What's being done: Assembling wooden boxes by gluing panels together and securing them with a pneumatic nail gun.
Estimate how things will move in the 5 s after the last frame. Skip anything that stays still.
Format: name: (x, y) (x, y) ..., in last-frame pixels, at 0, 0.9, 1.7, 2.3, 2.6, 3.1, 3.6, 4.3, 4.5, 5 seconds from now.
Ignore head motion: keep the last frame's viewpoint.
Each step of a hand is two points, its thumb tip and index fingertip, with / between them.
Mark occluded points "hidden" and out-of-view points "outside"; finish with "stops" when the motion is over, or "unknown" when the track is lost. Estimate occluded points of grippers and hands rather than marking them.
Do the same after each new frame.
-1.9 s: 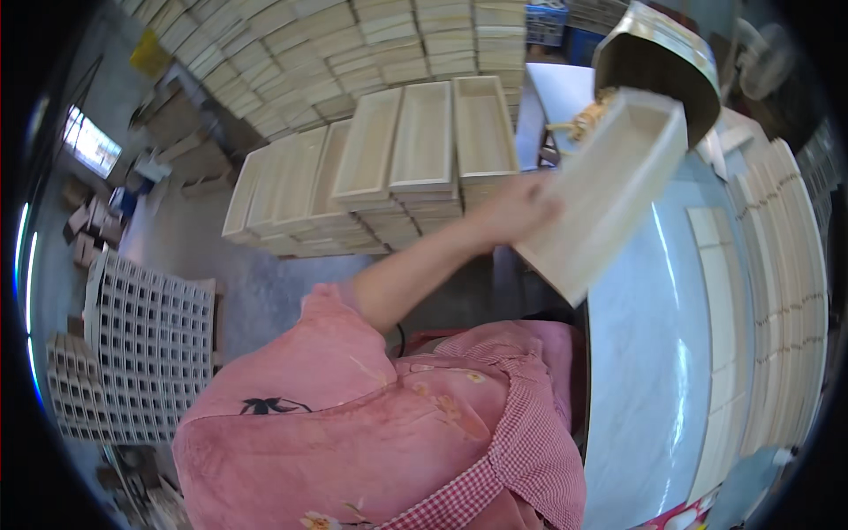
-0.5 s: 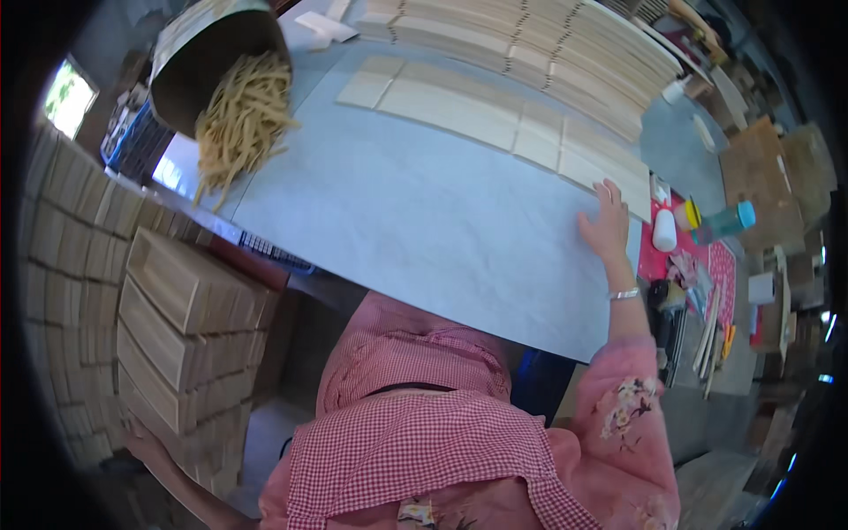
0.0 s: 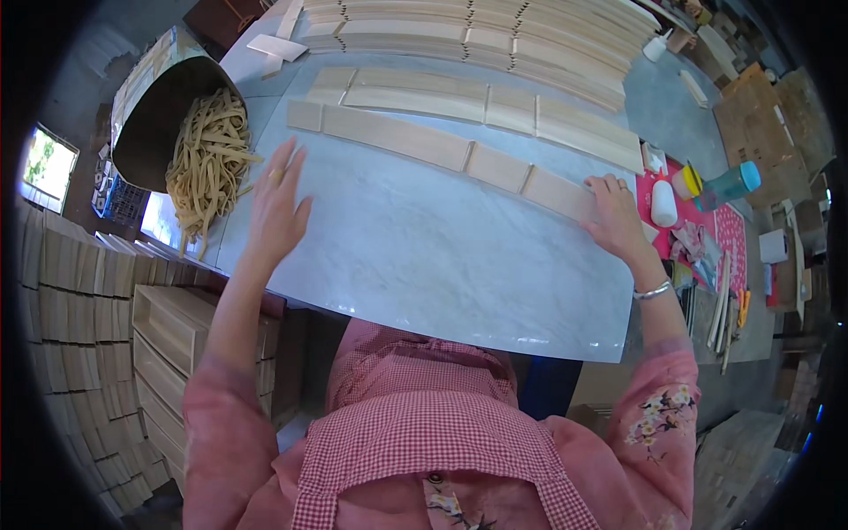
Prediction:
grooved wooden strip that folds into a box frame: (448, 151) (453, 184) (437, 239) (453, 231) (448, 234) (453, 232) (452, 245) (461, 257) (494, 253) (510, 244)
left hand: (304, 198)/(306, 151) (332, 201)/(337, 187) (384, 212)/(379, 207) (389, 211)/(389, 205) (368, 287)/(358, 219) (369, 301)/(362, 215) (363, 294)/(355, 217) (374, 288)/(392, 212) (401, 286)/(411, 200) (353, 220)/(354, 177)
right hand: (588, 208)/(592, 194) (554, 240)/(558, 229) (440, 268)/(458, 257) (459, 273)/(474, 255) (526, 260)/(561, 210) (539, 254)/(546, 181) (545, 285)/(544, 211) (558, 302)/(575, 229) (581, 304)/(594, 235) (586, 299)/(604, 231)

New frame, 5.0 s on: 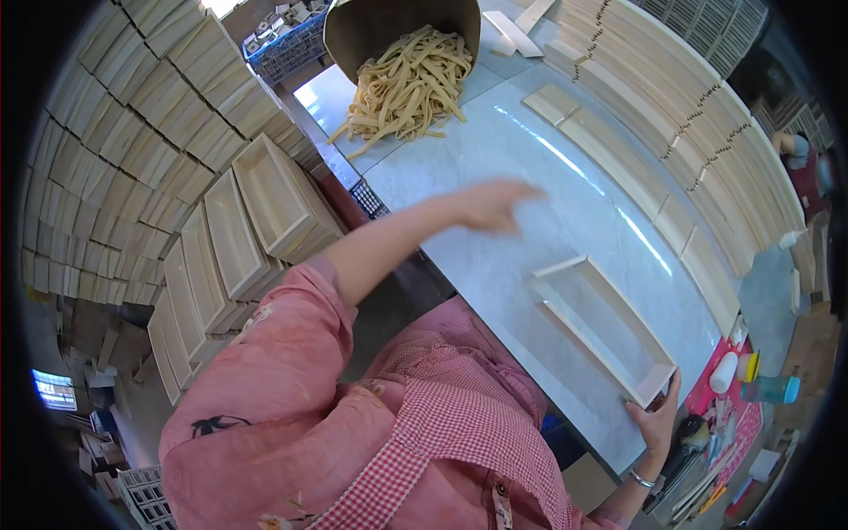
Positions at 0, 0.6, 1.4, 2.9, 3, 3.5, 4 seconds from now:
grooved wooden strip that folds into a box frame: (606, 329) (602, 319) (629, 346) (604, 340) (604, 339) (611, 333) (611, 334)
tan rubber band: hidden (500, 169) (555, 402) (609, 325) (608, 325) (587, 348) (589, 350)
left hand: (514, 226)/(538, 194) (520, 163)/(518, 166) (539, 372)/(526, 340) (504, 322)/(554, 271) (508, 317)/(547, 272) (532, 301)/(516, 285) (536, 302)/(561, 286)
right hand: (630, 409)/(676, 365) (639, 413)/(678, 380) (553, 445)/(562, 438) (626, 407)/(655, 385) (625, 409)/(652, 394) (626, 406)/(639, 426) (628, 405)/(640, 424)

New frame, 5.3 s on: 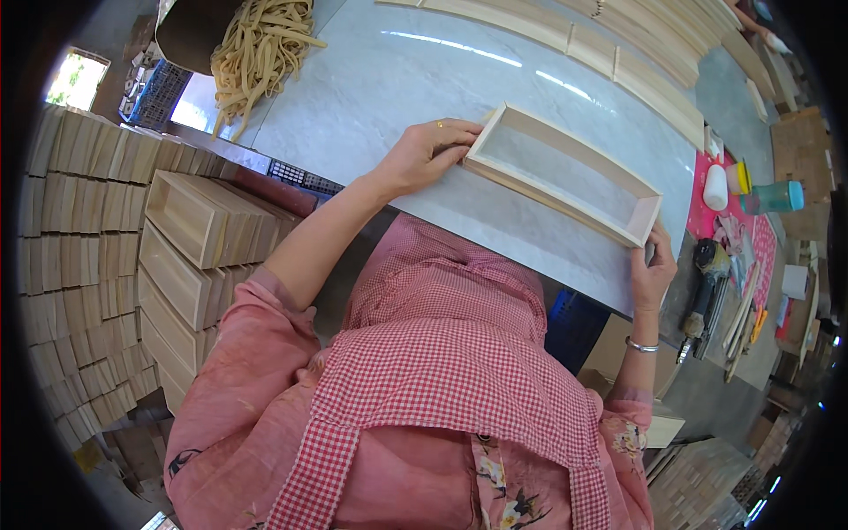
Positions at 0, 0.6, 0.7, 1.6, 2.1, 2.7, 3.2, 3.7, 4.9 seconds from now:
grooved wooden strip that folds into a box frame: (563, 175) (563, 173) (563, 172) (559, 186) (544, 182) (543, 187) (545, 186) (548, 188) (542, 175)
tan rubber band: (550, 201) (554, 202) (555, 201) (577, 144) (539, 216) hidden hidden hidden (540, 206)
left hand: (463, 154)/(476, 143) (460, 162)/(460, 150) (459, 160)/(459, 150) (448, 110)/(454, 115) (447, 174)/(450, 153) (442, 188)/(438, 137) (448, 197)/(461, 119) (448, 212)/(467, 127) (449, 159)/(455, 130)
right hand: (635, 244)/(642, 234) (643, 240)/(639, 230) (640, 241)/(638, 229) (665, 212)/(659, 205) (640, 248)/(628, 244) (620, 261)/(625, 236) (612, 261)/(636, 190) (620, 248)/(641, 180) (611, 250)/(639, 187)

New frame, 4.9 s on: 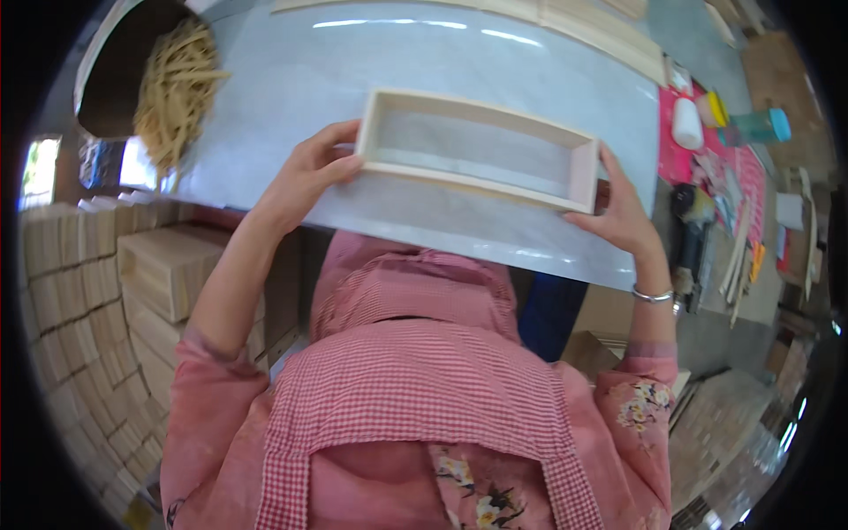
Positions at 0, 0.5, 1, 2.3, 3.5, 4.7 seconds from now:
white glue bottle with red nozzle: (686, 122) (690, 127) (761, 146) (452, 155) (577, 155) (646, 268)
left hand: (361, 164)/(367, 128) (354, 175)/(363, 141) (370, 179)/(361, 138) (393, 174)/(378, 141) (388, 175)/(373, 141) (381, 171)/(365, 137)
right hand: (572, 218)/(594, 141) (685, 121)/(709, 111) (761, 153)/(768, 158) (460, 166)/(490, 113) (574, 159)/(617, 132) (644, 269)/(678, 251)

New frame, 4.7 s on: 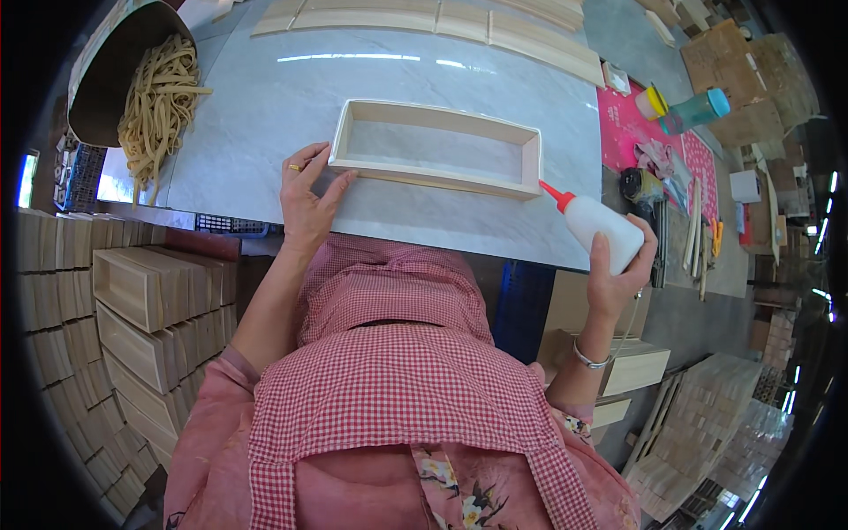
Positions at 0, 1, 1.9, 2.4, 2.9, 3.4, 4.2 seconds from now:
white glue bottle with red nozzle: (600, 231) hidden (589, 244) (625, 209) (625, 124) stops
left hand: (350, 176)/(335, 145) (359, 175)/(345, 146) (349, 176)/(335, 146) (344, 179)/(330, 150) (330, 188)/(321, 158) (311, 171)/(298, 150) (343, 175)/(326, 146)

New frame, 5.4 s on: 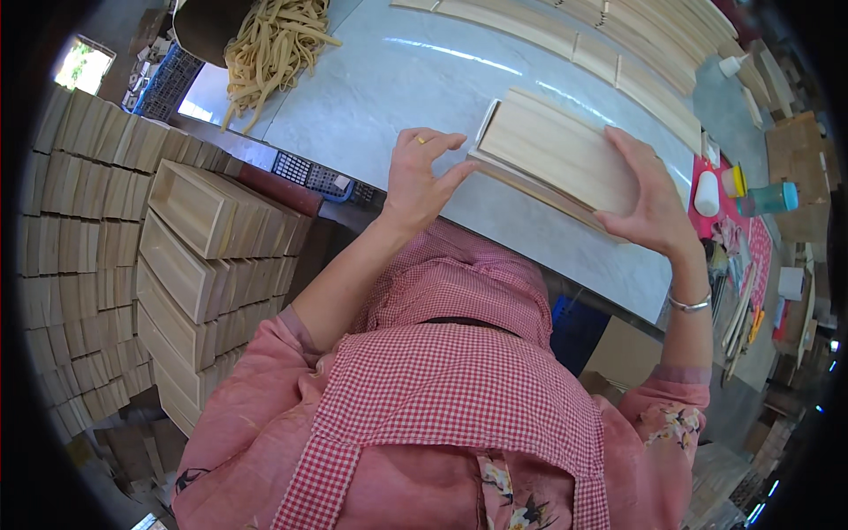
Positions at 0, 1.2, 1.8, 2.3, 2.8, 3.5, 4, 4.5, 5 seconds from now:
pneumatic nail gun: (716, 282) (716, 282) (716, 282) (716, 282) (716, 282) (719, 269) (703, 276) (700, 272) (699, 269)
left hand: (467, 168)/(464, 139) (462, 160)/(458, 147) (456, 160)/(453, 146) (452, 160)/(452, 148) (460, 162)/(457, 137) (607, 220)/(610, 187) (610, 214)/(614, 187) (611, 223)/(619, 185) (489, 163)/(503, 127)
right hand: (605, 213)/(607, 135) (601, 191)/(606, 142) (630, 247)/(634, 244) (631, 248)/(632, 252) (656, 257)/(663, 247) (705, 288)/(714, 290) (687, 290)/(691, 297) (682, 288)/(685, 297) (680, 286)/(685, 290)

